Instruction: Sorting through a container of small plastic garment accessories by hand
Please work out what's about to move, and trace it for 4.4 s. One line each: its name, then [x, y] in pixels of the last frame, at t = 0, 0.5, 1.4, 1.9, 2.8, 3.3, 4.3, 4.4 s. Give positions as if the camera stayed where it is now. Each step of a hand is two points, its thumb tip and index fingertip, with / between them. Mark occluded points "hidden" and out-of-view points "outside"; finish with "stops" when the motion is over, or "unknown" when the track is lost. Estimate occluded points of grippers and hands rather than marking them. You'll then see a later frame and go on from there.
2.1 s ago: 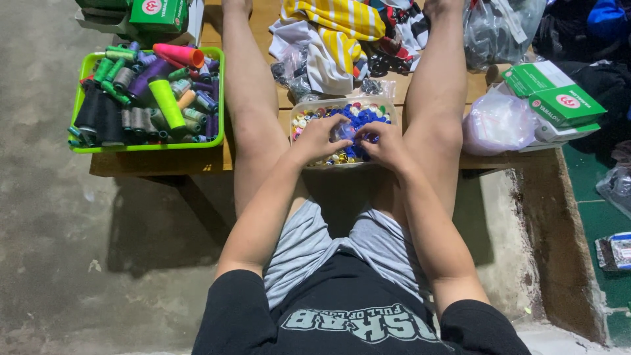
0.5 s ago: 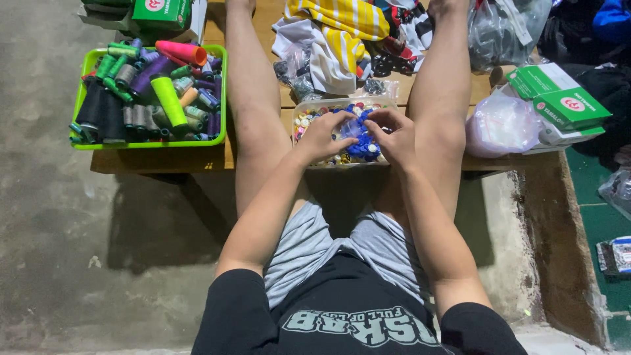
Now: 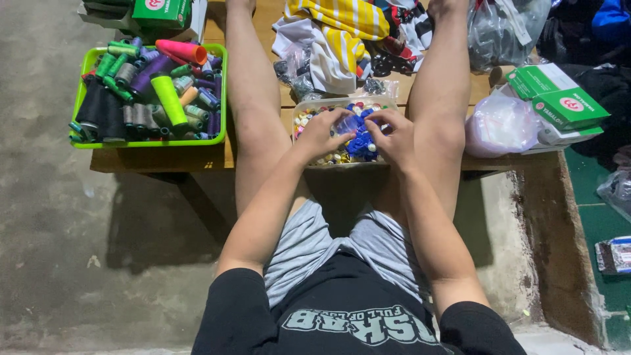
left hand: [354, 138]/[353, 115] [353, 136]/[353, 113] [355, 145]/[355, 120] [356, 146]/[358, 122] [351, 122]/[346, 104] [351, 127]/[348, 106] [354, 138]/[353, 116] [354, 138]/[354, 115]
right hand: [366, 120]/[365, 117] [358, 144]/[358, 139] [365, 121]/[366, 112] [360, 126]/[356, 120] [359, 126]/[358, 117] [362, 122]/[363, 119] [363, 127]/[361, 115] [363, 126]/[360, 114]

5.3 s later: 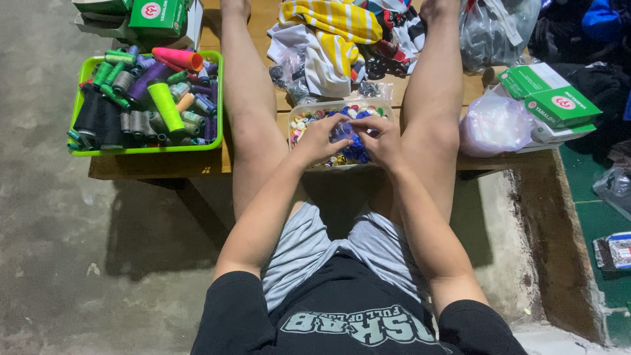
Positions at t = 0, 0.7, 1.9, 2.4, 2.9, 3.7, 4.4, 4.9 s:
small clear plastic bag: [343, 132] [327, 110] [343, 134] [343, 135] [346, 137] [352, 141] [331, 118] [335, 122]
left hand: [350, 143]/[351, 119] [338, 106]/[333, 85] [351, 146]/[351, 123] [347, 149]/[351, 124] [352, 161]/[356, 150] [362, 155]/[361, 126] [344, 125]/[337, 110] [344, 134]/[341, 111]
right hand: [355, 126]/[350, 118] [358, 123]/[358, 114] [369, 143]/[363, 125] [333, 158]/[344, 100] [324, 197]/[315, 135] [374, 147]/[387, 155] [361, 124]/[357, 113] [356, 128]/[358, 124]

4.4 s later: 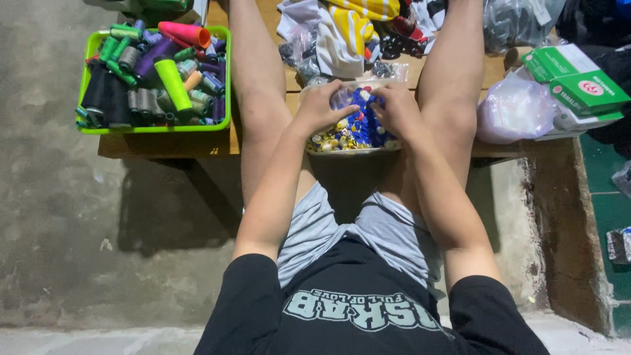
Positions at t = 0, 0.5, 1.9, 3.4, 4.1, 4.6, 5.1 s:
small clear plastic bag: [343, 99] [347, 103] [349, 111] stops
left hand: [357, 106]/[350, 91] [357, 116]/[355, 92] stops
right hand: [373, 106]/[371, 95] [368, 110]/[371, 106] [369, 106]/[367, 99] [370, 116]/[372, 103] [371, 115]/[368, 110] [372, 111]/[367, 105] [368, 105]/[368, 98]

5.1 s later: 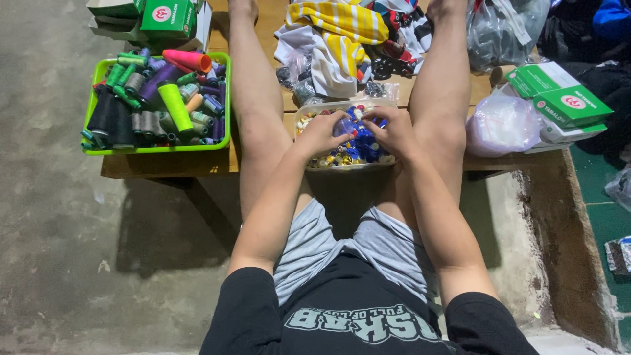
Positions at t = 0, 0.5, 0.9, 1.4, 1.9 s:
right hand: [361, 122]/[361, 116] [351, 127]/[349, 121] [375, 115]/[370, 110] [383, 115]/[363, 111] [374, 120]/[366, 108]

